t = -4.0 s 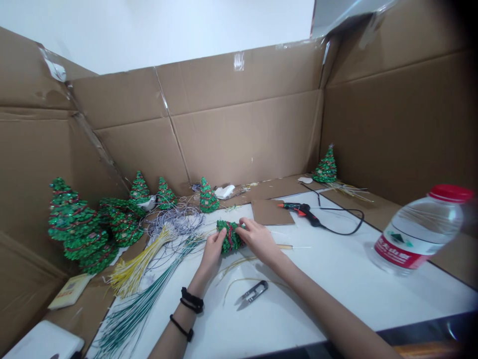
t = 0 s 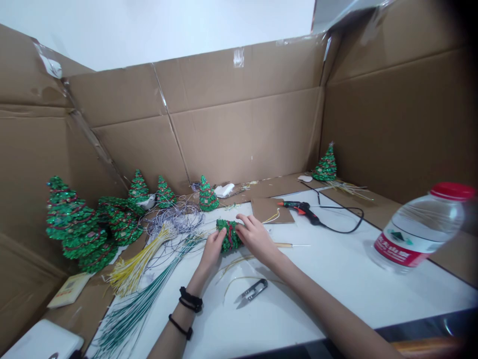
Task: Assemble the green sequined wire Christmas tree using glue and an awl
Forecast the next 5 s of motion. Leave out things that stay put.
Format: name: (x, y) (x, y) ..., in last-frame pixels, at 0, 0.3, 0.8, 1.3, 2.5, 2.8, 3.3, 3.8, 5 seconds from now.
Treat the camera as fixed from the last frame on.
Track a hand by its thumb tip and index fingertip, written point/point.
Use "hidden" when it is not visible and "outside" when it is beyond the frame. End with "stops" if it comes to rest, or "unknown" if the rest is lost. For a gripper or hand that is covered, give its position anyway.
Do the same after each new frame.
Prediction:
left hand: (228, 228)/(228, 237) (228, 227)/(229, 237) (228, 228)/(232, 235) (224, 230)/(230, 234) (234, 239)/(235, 234) (230, 239)/(233, 231) (234, 237)/(235, 236) (234, 240)/(234, 237) (219, 242)/(225, 245)
right hand: (237, 229)/(236, 233) (237, 229)/(236, 233) (236, 230)/(234, 233) (238, 230)/(236, 234) (245, 221)/(239, 213) (243, 221)/(240, 212) (242, 220)/(240, 214) (241, 232)/(245, 241) (237, 232)/(242, 236)

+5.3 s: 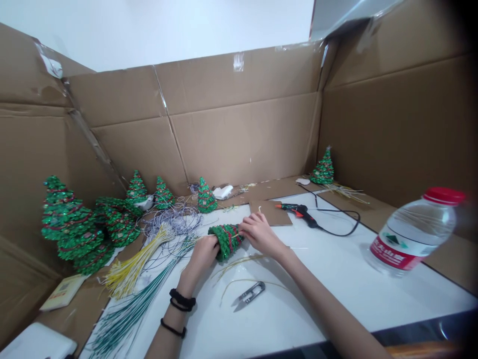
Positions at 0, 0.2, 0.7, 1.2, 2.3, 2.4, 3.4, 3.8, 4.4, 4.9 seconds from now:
left hand: (216, 244)/(221, 249) (217, 244)/(221, 249) (220, 243)/(222, 250) (219, 242)/(223, 248) (220, 242)/(225, 248) (222, 242)/(227, 247) (221, 242)/(227, 244) (220, 242)/(227, 242) (221, 242)/(227, 241) (223, 241)/(228, 235)
right hand: (241, 230)/(243, 235) (237, 233)/(237, 237) (243, 229)/(242, 234) (244, 228)/(249, 234) (241, 230)/(241, 232) (239, 231)/(239, 234) (236, 232)/(236, 237) (234, 235)/(234, 240) (235, 233)/(234, 240) (233, 230)/(237, 238)

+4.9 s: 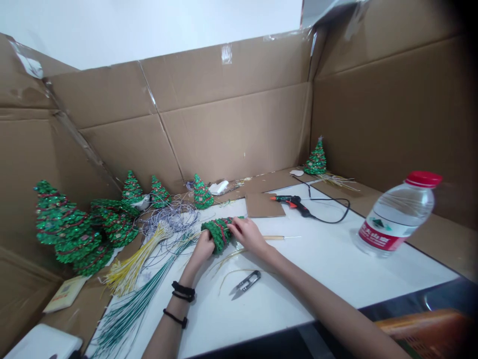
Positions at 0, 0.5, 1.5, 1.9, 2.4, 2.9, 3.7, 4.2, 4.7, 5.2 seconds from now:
green sequined wire Christmas tree: (220, 232) (219, 233) (223, 239) (223, 239) (225, 237) (225, 237) (224, 239) (224, 238) (225, 237) (230, 237)
left hand: (220, 235)/(225, 229) (220, 236)/(225, 232) (224, 233)/(221, 237) (223, 236)/(222, 239) (224, 234)/(226, 231) (223, 237)/(220, 237) (224, 235)/(222, 236) (225, 236)/(223, 237) (225, 237)/(224, 237) (225, 241)/(224, 241)
right hand: (229, 224)/(233, 231) (228, 225)/(228, 228) (227, 222)/(229, 227) (227, 223)/(228, 229) (243, 206)/(232, 208) (238, 211)/(236, 204) (228, 223)/(227, 228) (229, 224)/(227, 228) (234, 218)/(230, 218) (287, 206)/(301, 203)

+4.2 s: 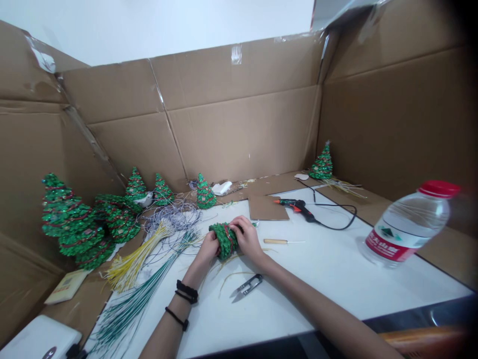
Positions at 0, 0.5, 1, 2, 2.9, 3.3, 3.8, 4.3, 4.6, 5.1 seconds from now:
green sequined wire Christmas tree: (226, 239) (227, 238) (232, 238) (241, 245) (239, 244) (239, 244) stops
black and orange hot glue gun: (298, 206) (298, 206) (294, 204) (255, 216) (253, 216) (252, 215) (252, 215) (264, 203) (301, 204) (299, 209)
left hand: (227, 237)/(225, 238) (227, 238)/(226, 237) (227, 242)/(226, 241) (236, 247)/(239, 241) (236, 246)/(239, 240) (236, 246)/(239, 241) (237, 245)/(240, 241) (236, 244)/(238, 238) (234, 242)/(236, 238) (234, 240)/(236, 236)
right hand: (232, 225)/(229, 229) (237, 219)/(233, 219) (291, 209)/(305, 207) (258, 221)/(257, 212) (257, 222)/(256, 211) (258, 222)/(256, 211) (258, 222)/(255, 211) (269, 209)/(269, 202) (298, 205)/(305, 208) (244, 216)/(239, 215)

